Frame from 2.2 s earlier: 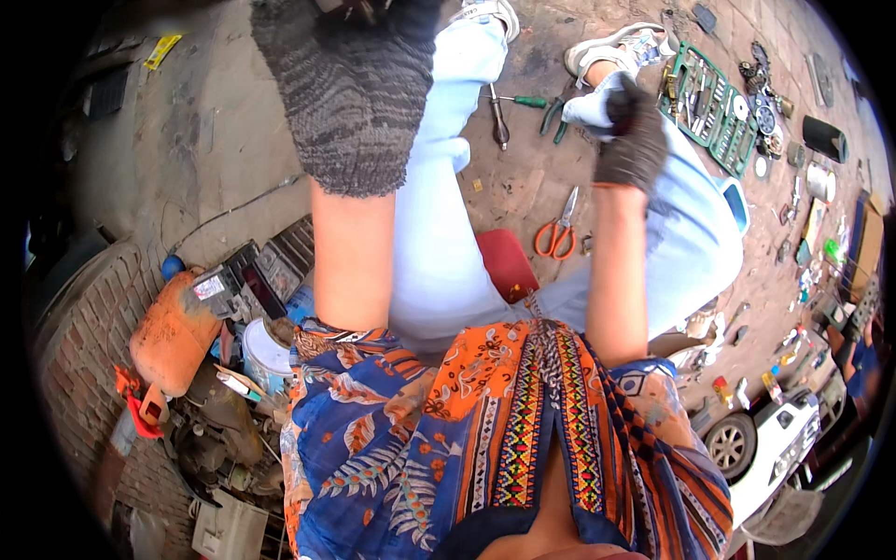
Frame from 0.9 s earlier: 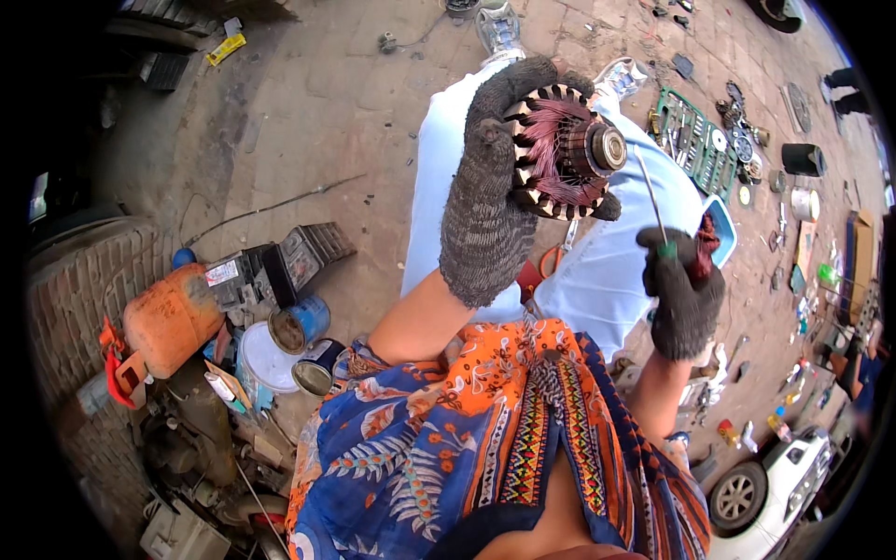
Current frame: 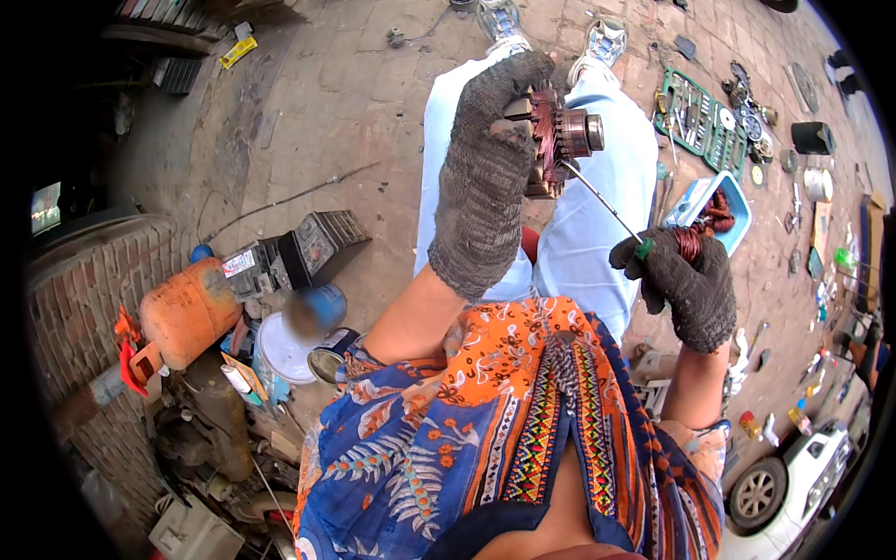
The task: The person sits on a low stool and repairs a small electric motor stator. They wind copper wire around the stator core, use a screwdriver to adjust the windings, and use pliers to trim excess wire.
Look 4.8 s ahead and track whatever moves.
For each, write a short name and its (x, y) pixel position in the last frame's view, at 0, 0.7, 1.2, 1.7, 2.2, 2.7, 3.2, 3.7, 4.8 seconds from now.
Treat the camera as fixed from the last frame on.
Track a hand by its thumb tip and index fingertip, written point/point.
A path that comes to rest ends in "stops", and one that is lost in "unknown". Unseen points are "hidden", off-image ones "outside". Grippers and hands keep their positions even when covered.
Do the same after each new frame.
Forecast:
copper-wound motor armature: (553, 140) (541, 134) (527, 129) (530, 131) (545, 141) (539, 138) (532, 142) stops
green-handled screwdriver: (622, 224) (595, 202) (593, 205) (585, 202) (603, 211) (593, 206) (591, 211) stops
small coil of copper wire: (685, 244) (670, 244) (668, 245) (658, 247) (670, 247) (657, 243) (665, 246) (680, 254) (671, 253)
left hand: (521, 129)/(530, 70) (504, 137)/(515, 77) (501, 122)/(500, 71) (503, 124)/(492, 89) (481, 103)/(517, 88) (497, 108)/(530, 76) (494, 117)/(518, 87) (497, 122)/(529, 100) (486, 117)/(526, 94)
right hand: (645, 249)/(630, 257) (624, 243)/(612, 249) (624, 246)/(613, 253) (612, 248)/(602, 254) (612, 256)/(615, 242) (611, 252)/(605, 247) (601, 257)/(612, 234) (598, 258)/(622, 228) (616, 265)/(615, 255)

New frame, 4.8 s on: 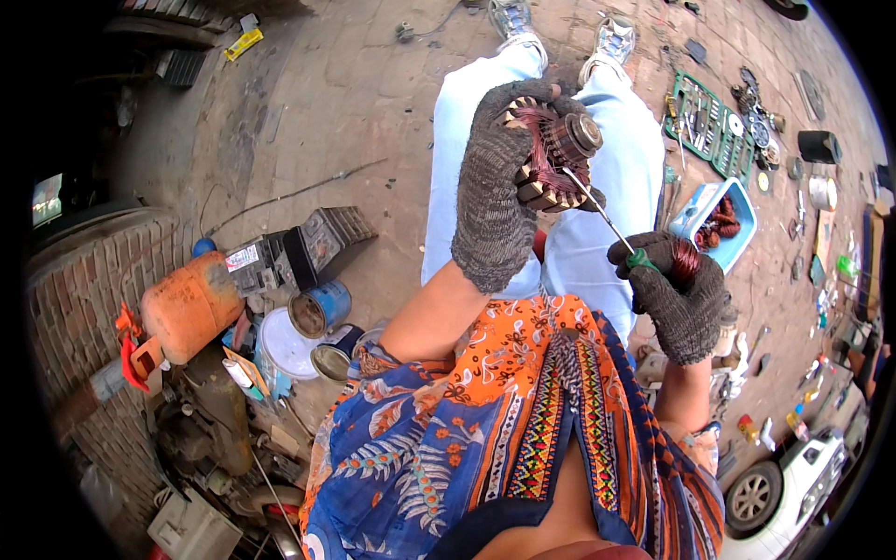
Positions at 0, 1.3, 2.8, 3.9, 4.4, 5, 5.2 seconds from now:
copper-wound motor armature: (552, 151) (546, 152) (547, 108) (545, 91) (555, 93) (566, 86) (583, 105)
green-handled screwdriver: (619, 234) (630, 232) (659, 197) (608, 120) (600, 106) stops
green-handled long-nose pliers: hidden hidden hidden (621, 127) (621, 127) (628, 127) (676, 109)
small coil of copper wire: (683, 260) (679, 258) (639, 220) (617, 179) (614, 184) (632, 160) (680, 158)
left hand: (506, 120)/(545, 97) (515, 126)/(539, 98) (498, 76)/(529, 71) (476, 60)/(514, 49) (497, 63)/(539, 55) (533, 46)/(564, 53) (558, 63)/(591, 70)
right hand: (629, 271)/(627, 261) (624, 268)/(622, 260) (583, 204)/(597, 198) (593, 150)/(600, 170) (591, 161)/(601, 179) (616, 144)/(607, 147) (656, 137)/(644, 125)

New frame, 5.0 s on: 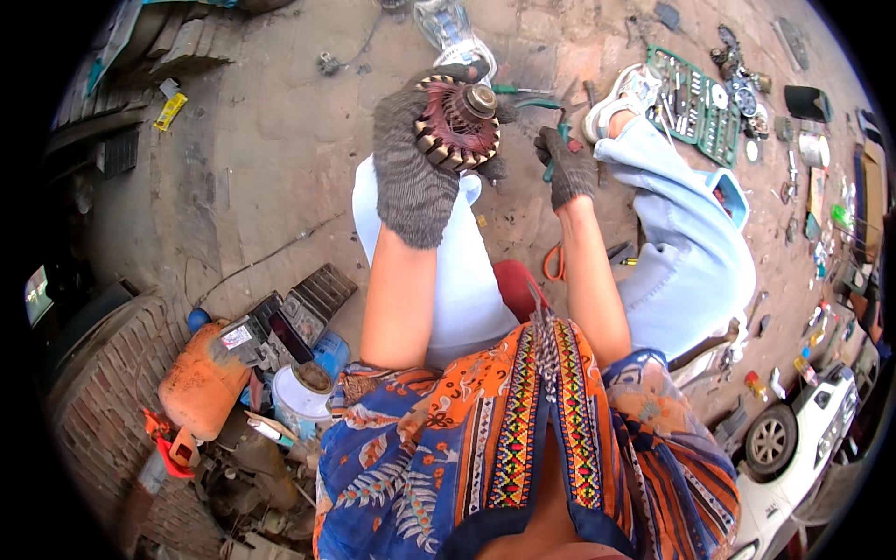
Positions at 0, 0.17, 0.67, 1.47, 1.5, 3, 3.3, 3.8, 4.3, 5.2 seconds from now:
copper-wound motor armature: (458, 122) (477, 145) (496, 281) (555, 304) (553, 296) (551, 259) (554, 280) (554, 296) (566, 258) (549, 207)
green-handled long-nose pliers: (563, 112) (600, 107) (571, 266) (633, 308) (630, 309) (598, 347) (601, 349) (609, 328) (623, 293) (615, 287)
small coil of copper wire: (574, 146) (613, 159) (602, 270) hidden hidden hidden hidden (643, 306) (679, 271) (652, 271)
left hand: (406, 94)/(452, 77) (435, 109)/(480, 98) (467, 245)/(521, 232) (509, 253)/(585, 237) (504, 249)/(583, 228) (531, 250)/(545, 186) (559, 281)/(574, 208) (519, 277)/(579, 230) (523, 218)/(570, 210) (521, 183)/(528, 187)
right hand: (552, 133)/(545, 137) (579, 144)/(567, 127) (578, 288)/(559, 269) (599, 336)/(591, 317) (601, 336)/(592, 319) (606, 379)/(593, 354) (613, 379)/(597, 358) (615, 332)/(615, 319) (633, 282)/(635, 268) (626, 292)/(628, 279)

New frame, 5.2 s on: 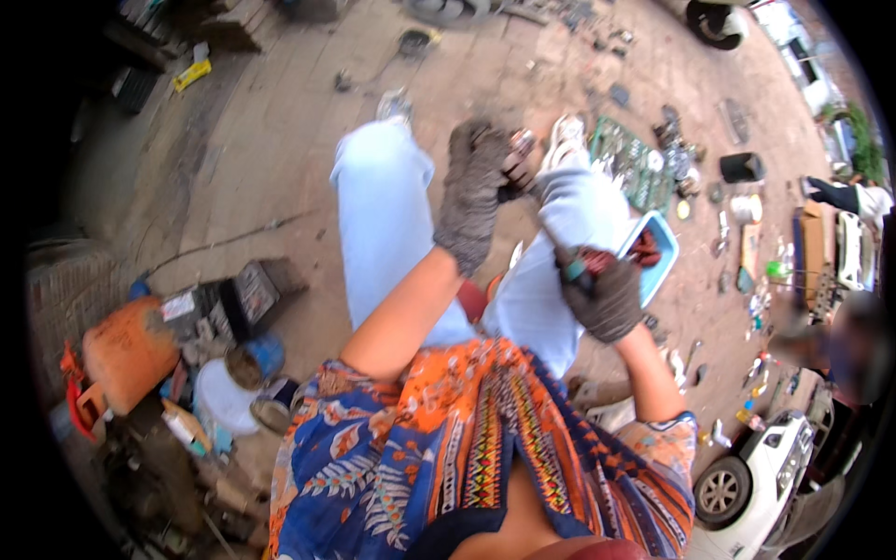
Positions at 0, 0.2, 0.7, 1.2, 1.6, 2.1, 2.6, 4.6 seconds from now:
copper-wound motor armature: (512, 161) (481, 156) (434, 47) (433, 36) (479, 17) (516, 45) (501, 59) (428, 51)
green-handled long-nose pliers: (563, 252) (523, 248) (480, 204) (466, 220) stops
small coil of copper wire: (594, 262) (553, 252) hidden hidden hidden hidden hidden hidden
left hand: (495, 132)/(497, 146) (480, 135)/(472, 157) (417, 30)/(416, 43) (459, 26)/(433, 31) (509, 34)/(492, 1) (536, 62)/(511, 14) (478, 30)/(513, 42) (464, 8)/outside
right hand: (568, 282)/(571, 271) (531, 271)/(535, 266) (468, 195)/(467, 211) (497, 128)/(483, 136) (543, 69)/(499, 83) (526, 77)/(512, 76) (543, 83)/(514, 74) (633, 64)/(614, 52)

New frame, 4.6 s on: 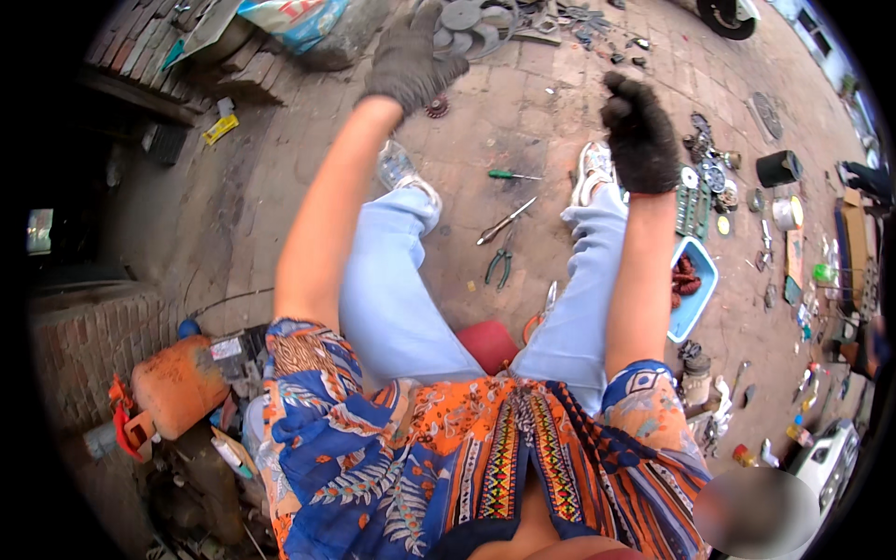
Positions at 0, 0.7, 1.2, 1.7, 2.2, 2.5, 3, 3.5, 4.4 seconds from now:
small coil of copper wire: hidden (591, 127) (579, 136) (580, 126) (575, 140) (577, 128) (566, 134) (561, 128) (572, 118)
left hand: (454, 51)/(432, 2) (543, 96)/(552, 89) (548, 103)/(556, 94) (560, 106)/(568, 79) (547, 112)/(554, 92) (549, 114)/(558, 96) (523, 91)/(532, 82) (515, 71)/(521, 76) (522, 111)/(542, 97)
right hand: (648, 95)/(625, 82) (628, 95)/(568, 114) (608, 97)/(546, 121) (614, 116)/(602, 162) (609, 122)/(548, 120) (590, 144)/(547, 127) (563, 158)/(520, 144) (560, 131)/(515, 114) (576, 126)/(534, 121)

